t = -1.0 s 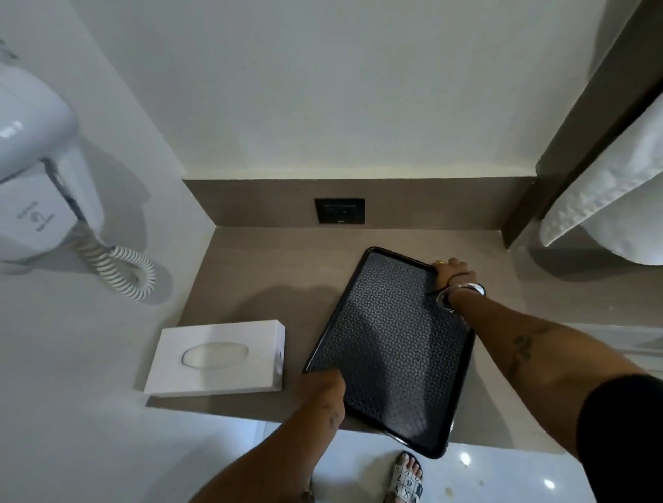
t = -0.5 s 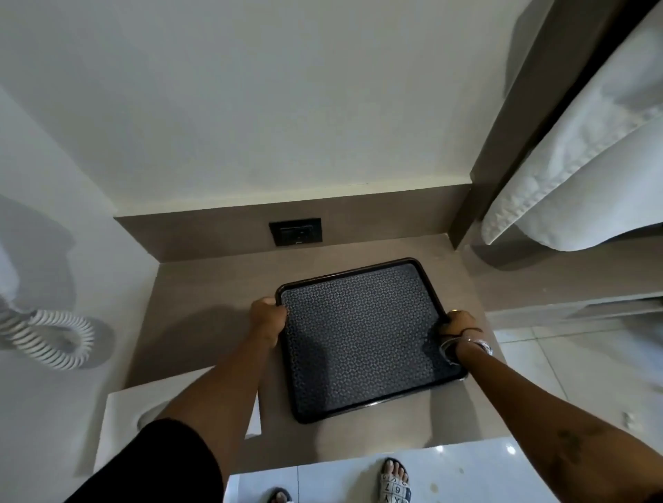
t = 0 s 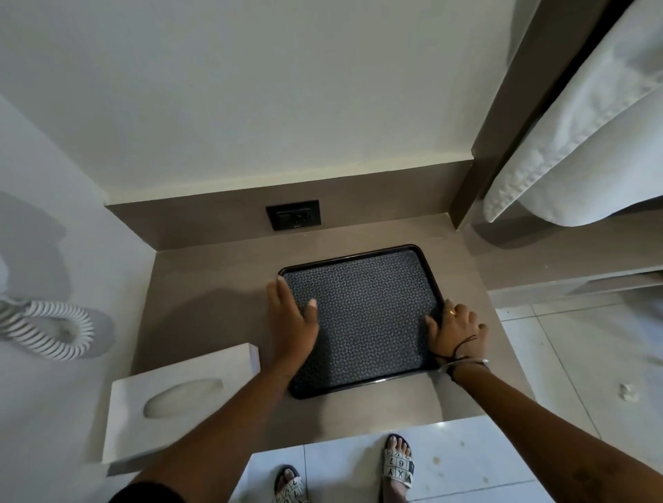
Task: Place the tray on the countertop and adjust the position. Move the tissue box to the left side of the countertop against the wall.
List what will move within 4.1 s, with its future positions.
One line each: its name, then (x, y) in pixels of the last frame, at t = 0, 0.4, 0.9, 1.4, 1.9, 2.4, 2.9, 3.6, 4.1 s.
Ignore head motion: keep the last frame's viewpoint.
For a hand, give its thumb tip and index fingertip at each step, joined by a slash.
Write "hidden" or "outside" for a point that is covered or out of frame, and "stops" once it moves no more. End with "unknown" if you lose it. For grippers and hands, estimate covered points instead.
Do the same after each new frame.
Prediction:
black rectangular tray: (363, 319) (367, 313) (359, 275) stops
white tissue box: (183, 400) (183, 400) (183, 400) (183, 400) (186, 396) (181, 320) (170, 289) (160, 288) (158, 287)
left hand: (312, 302)/(279, 283) (354, 405)/(333, 369) (348, 348)/(327, 322) (327, 334)/(307, 299) (196, 445)/(198, 349) (219, 319)/(161, 292) (204, 284)/(144, 274) (219, 309)/(186, 274) (210, 301)/(176, 274)
right hand: (431, 314)/(449, 307) (375, 397)/(395, 361) (365, 343)/(384, 314) (335, 372)/(343, 329) (288, 419)/(291, 367) (290, 416)/(291, 366) stops

